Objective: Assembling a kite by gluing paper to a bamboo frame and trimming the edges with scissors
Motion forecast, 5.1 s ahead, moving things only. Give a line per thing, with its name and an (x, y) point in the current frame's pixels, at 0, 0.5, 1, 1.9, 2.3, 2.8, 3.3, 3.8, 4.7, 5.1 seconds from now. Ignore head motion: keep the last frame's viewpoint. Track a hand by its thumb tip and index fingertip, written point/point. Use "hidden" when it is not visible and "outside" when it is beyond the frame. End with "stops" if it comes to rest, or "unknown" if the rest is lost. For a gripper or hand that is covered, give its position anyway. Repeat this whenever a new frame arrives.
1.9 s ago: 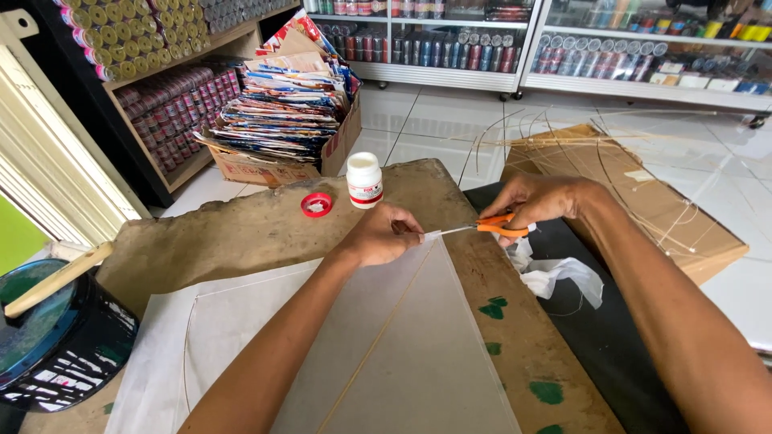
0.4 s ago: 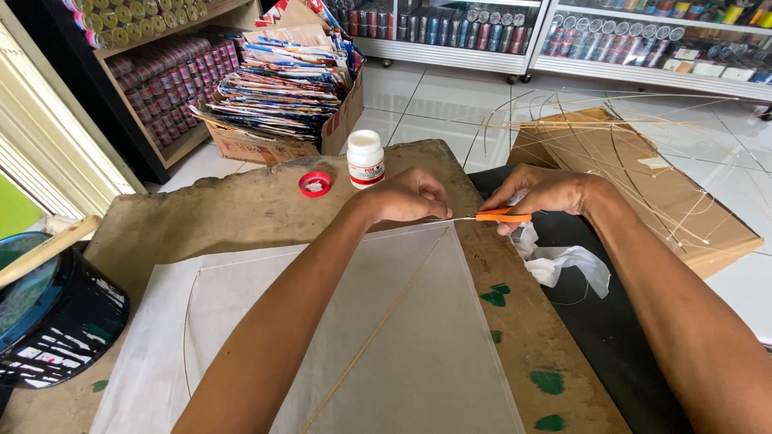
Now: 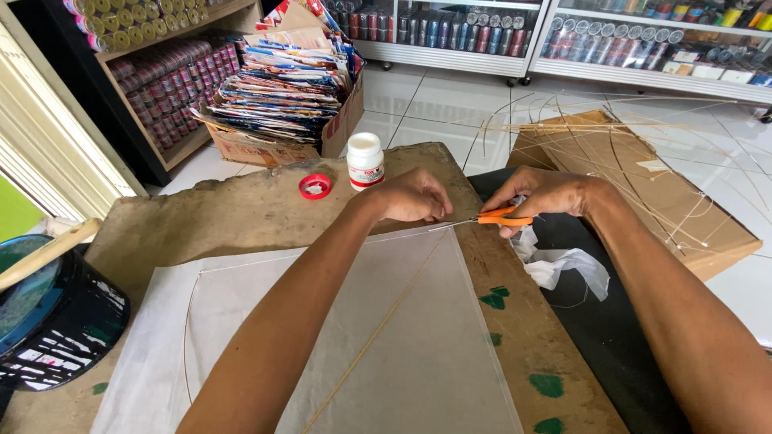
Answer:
right hand: (503, 241)/(478, 218) (510, 227)/(487, 209) (521, 223)/(493, 210) (509, 237)/(482, 219) (506, 235)/(479, 218) (506, 240)/(482, 221) (506, 237)/(483, 219) (505, 240)/(481, 221) stops

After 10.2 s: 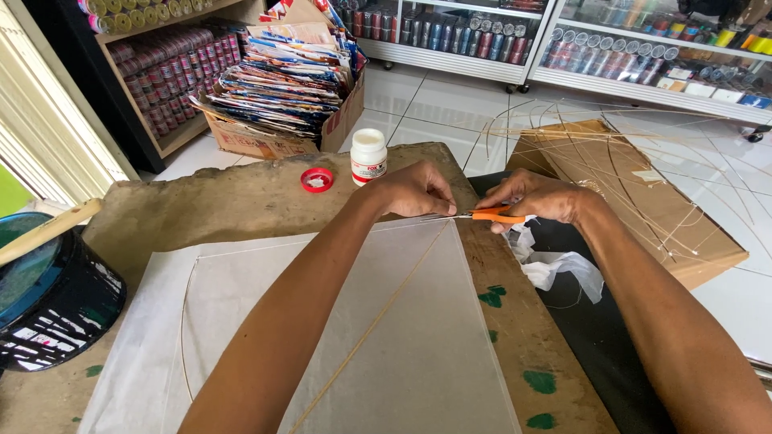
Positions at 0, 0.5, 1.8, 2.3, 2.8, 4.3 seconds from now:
right hand: (492, 242)/(467, 216) (496, 238)/(470, 216) (504, 240)/(482, 216) (501, 240)/(477, 216) (498, 238)/(474, 215) (494, 226)/(472, 213)

